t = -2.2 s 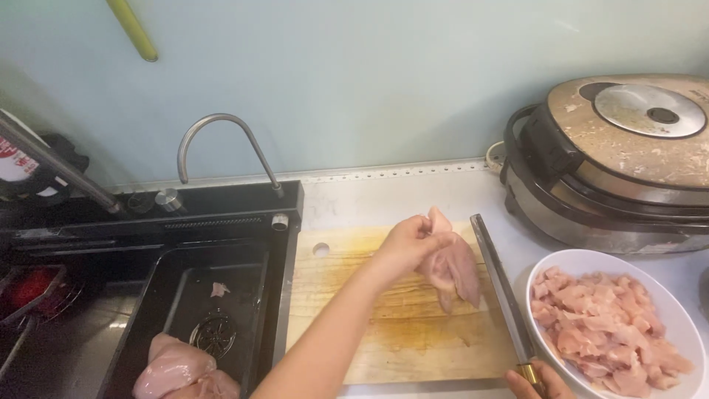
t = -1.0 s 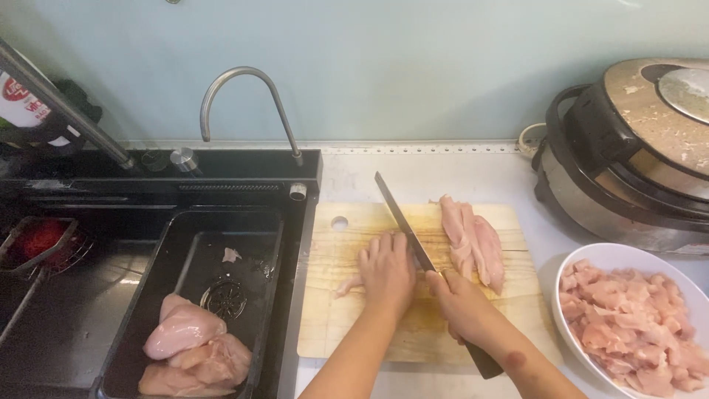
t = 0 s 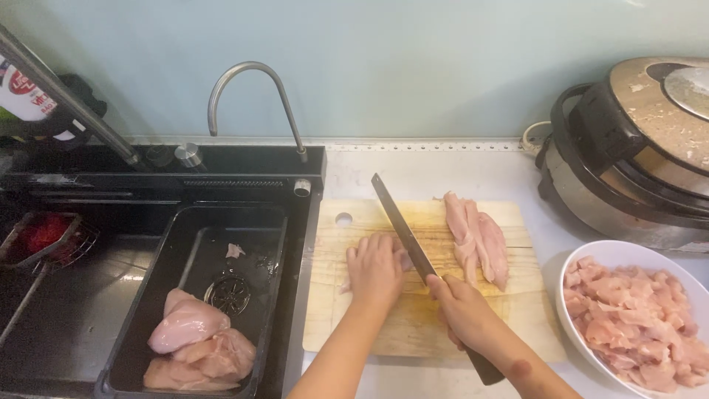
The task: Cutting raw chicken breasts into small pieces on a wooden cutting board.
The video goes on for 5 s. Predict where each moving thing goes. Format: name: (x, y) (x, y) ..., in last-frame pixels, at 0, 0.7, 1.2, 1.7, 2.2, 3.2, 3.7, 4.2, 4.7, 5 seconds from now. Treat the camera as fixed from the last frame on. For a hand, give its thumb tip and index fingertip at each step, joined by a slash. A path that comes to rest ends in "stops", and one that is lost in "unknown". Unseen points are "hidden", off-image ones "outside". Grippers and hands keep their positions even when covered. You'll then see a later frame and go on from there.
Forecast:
steel cleaver knife: (417, 255) (412, 272) (407, 281) (381, 270) (478, 264) (465, 308) (464, 342) (485, 299) (482, 279) (510, 296)
raw chicken strip: (399, 263) (392, 270) (375, 275) (374, 273) (383, 274) (387, 296) (387, 296) (403, 291) (686, 331) hidden
small raw chicken piece: hidden (428, 262) (428, 262) (428, 262) (428, 262) (428, 262) (428, 262) (428, 262) (428, 262) (439, 247)
left hand: (400, 254)/(395, 247) (396, 262)/(390, 256) (370, 271)/(365, 268) (372, 275)/(367, 271) (392, 273)/(378, 277) (352, 296)/(351, 283) (358, 292)/(359, 280) (394, 297)/(391, 272) (661, 343)/(653, 294) (438, 252)/(436, 226)
right hand: (434, 278)/(435, 301) (430, 304)/(429, 326) (437, 322)/(434, 344) (401, 299)/(403, 322) (494, 324)/(485, 307) outside/(509, 396) outside (507, 363)/(507, 394) (518, 365)/(518, 395) (532, 355)/(528, 389)

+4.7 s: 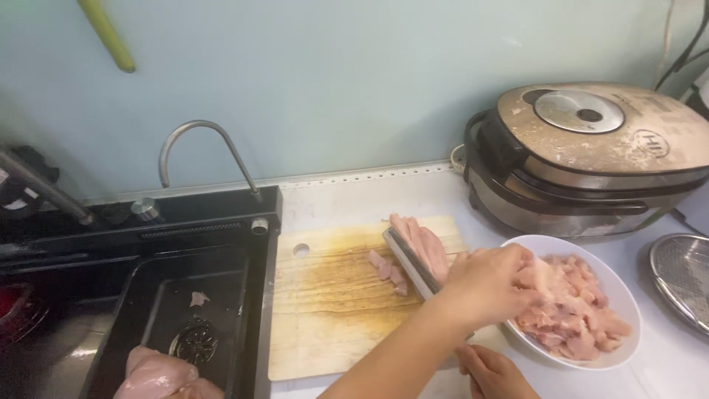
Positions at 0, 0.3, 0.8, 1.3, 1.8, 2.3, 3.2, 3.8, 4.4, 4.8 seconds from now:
steel cleaver knife: (421, 277) (448, 289) (438, 283) (414, 293) (419, 337) (426, 291) (453, 295) (435, 295) (400, 322) (399, 333)
small raw chicken piece: (376, 258) (371, 251) (342, 285) (335, 292) (335, 292) (344, 298) hidden hidden hidden hidden
small raw chicken piece: (384, 269) (384, 269) (384, 269) (384, 269) (384, 269) (384, 269) (387, 263) (377, 272) (350, 284) (328, 293)
left hand: (533, 294)/(524, 259) (375, 256)/(370, 234) (343, 294)/(338, 265) (304, 309)/(306, 289) (303, 306)/(305, 290) (331, 301)/(331, 281) (385, 258)/(382, 238) (368, 281)/(376, 246) (306, 303)/(305, 276) (300, 307)/(300, 288)
right hand: (459, 347)/(463, 374) (472, 337)/(474, 369) (467, 346)/(478, 369) (440, 367)/(450, 379) (457, 383)/(471, 387) (450, 343)/(461, 380) (477, 346)/(480, 379) (460, 344)/(470, 375) (436, 372)/(448, 363) (428, 381)/(452, 387)

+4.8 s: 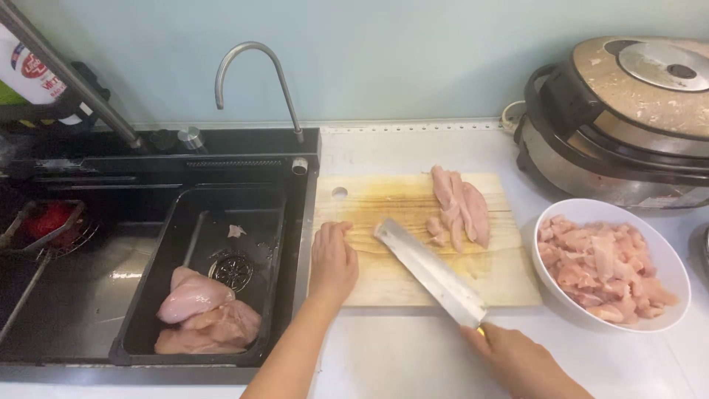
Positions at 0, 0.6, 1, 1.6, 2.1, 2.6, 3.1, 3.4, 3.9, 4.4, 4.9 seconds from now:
steel cleaver knife: (441, 284) (449, 258) (457, 293) (459, 255) (431, 277) (486, 254) (505, 258) (499, 258) (455, 258) (452, 273) (452, 283)
small raw chicken piece: (379, 231) (379, 231) (379, 231) (379, 231) (401, 229) (421, 228) hidden hidden hidden hidden hidden
small raw chicken piece: (434, 226) (434, 226) (434, 226) (434, 226) (434, 226) (434, 226) (446, 226) (434, 227) (393, 233) stops
left hand: (346, 247)/(348, 229) (348, 248)/(349, 226) (349, 250)/(350, 231) (352, 246)/(354, 229) (348, 238)/(348, 214) (414, 236)/(418, 223) (446, 203)/(454, 187) (429, 229)/(435, 219) (365, 244)/(361, 225) (359, 248)/(358, 238) (357, 248)/(357, 234)
right hand: (467, 330)/(490, 339) (471, 306)/(482, 320) (496, 348)/(518, 359) (480, 325)/(488, 333) (456, 324)/(474, 333) (510, 300)/(508, 333) (525, 304)/(520, 340) (520, 304)/(519, 339) (484, 312)/(494, 330) (471, 318)/(485, 352) (473, 320)/(486, 341)

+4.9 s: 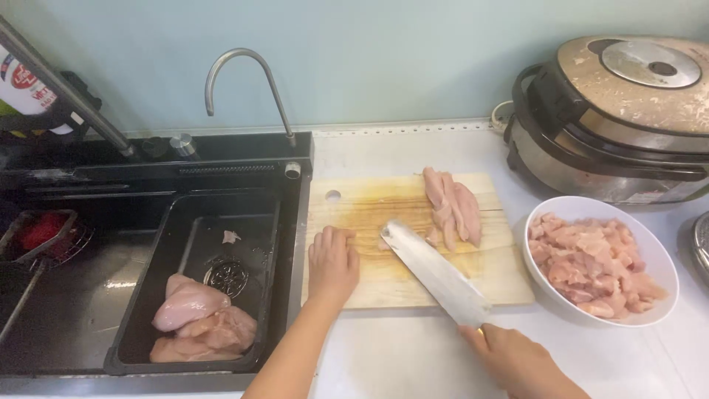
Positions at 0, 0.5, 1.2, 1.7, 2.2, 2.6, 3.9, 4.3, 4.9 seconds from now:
steel cleaver knife: (445, 283) (485, 247) (503, 255) (491, 250) (462, 246) (454, 284) hidden (493, 264) (458, 244)
raw chicken strip: (433, 193) (433, 193) (433, 193) (433, 193) (433, 193) (433, 193) (436, 187) (422, 187) (397, 218)
small raw chicken piece: (384, 239) (411, 247) hidden hidden hidden hidden hidden hidden hidden
small raw chicken piece: (435, 236) (435, 236) (447, 224) (404, 228) (396, 236) (396, 236) hidden hidden hidden
left hand: (352, 250)/(351, 236) (407, 255)/(411, 240) (448, 218)/(454, 204) (398, 236)/(402, 210) (362, 244)/(360, 226) (365, 243)/(364, 225) (430, 186)/(437, 174) (438, 171)/(430, 163) (379, 216)/(368, 207)
right hand: (466, 318)/(480, 339) (507, 285)/(505, 326) (526, 299)/(521, 335) (515, 298)/(518, 328) (482, 310)/(490, 331) (485, 325)/(499, 340) unknown

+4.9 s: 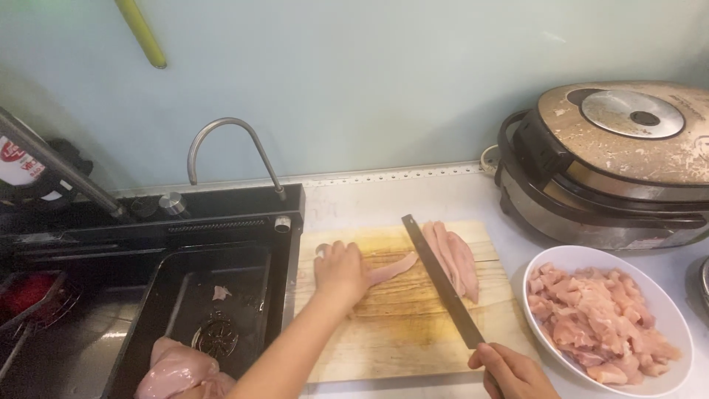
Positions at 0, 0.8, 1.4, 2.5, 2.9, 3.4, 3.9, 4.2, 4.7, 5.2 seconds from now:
steel cleaver knife: (450, 297) (409, 271) (413, 278) (382, 260) (391, 282) (374, 268) (375, 294) (355, 268) (438, 268) (394, 292)
raw chicken strip: (385, 273) (382, 267) (382, 262) (371, 267) (364, 269) (360, 274) (348, 282) (348, 281) (373, 284) (370, 279)
left hand: (366, 273)/(354, 263) (376, 258)/(371, 255) (372, 262)/(367, 259) (371, 262)/(365, 258) (357, 264)/(352, 261) (354, 267)/(349, 265) (348, 272)/(342, 270) (346, 275)/(340, 269) (372, 273)/(367, 276) (367, 268)/(362, 264)
right hand: (483, 345)/(477, 362) (426, 290)/(428, 315) (433, 304)/(437, 328) (397, 280)/(402, 302) (417, 309)/(418, 334) (391, 283)/(396, 306) (400, 322)/(405, 345) (373, 287)/(377, 309) (458, 298)/(455, 325) (417, 325)/(418, 349)

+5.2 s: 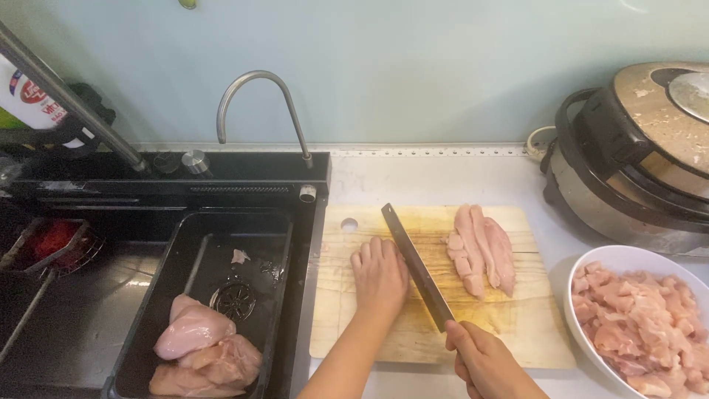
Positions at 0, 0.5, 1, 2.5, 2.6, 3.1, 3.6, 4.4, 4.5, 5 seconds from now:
steel cleaver knife: (427, 286) (466, 260) (479, 276) (501, 303) (499, 305) (466, 280) (524, 291) (454, 333) (464, 312) (479, 342)
raw chicken strip: (403, 270) (406, 274) (404, 278) (417, 298) (417, 301) hidden hidden hidden hidden hidden
small raw chicken piece: (454, 242) (454, 242) (454, 242) (454, 242) (454, 242) (456, 253) (459, 266) (416, 278) stops
left hand: (400, 257)/(395, 252) (402, 269)/(392, 256) (371, 276)/(363, 267) (413, 307)/(420, 279) (413, 308)/(419, 291) (584, 289)/(591, 269) (446, 270)/(461, 254) (376, 287)/(375, 267) (372, 291)/(371, 273) (370, 298)/(371, 277)
right hand: (452, 325)/(450, 351) (481, 280)/(476, 305) (514, 365)/(518, 369) (534, 356)/(532, 394) (528, 359)/(524, 395) (506, 362)/(507, 396) (550, 350)/(540, 387) (489, 392)/outside (493, 392)/outside outside

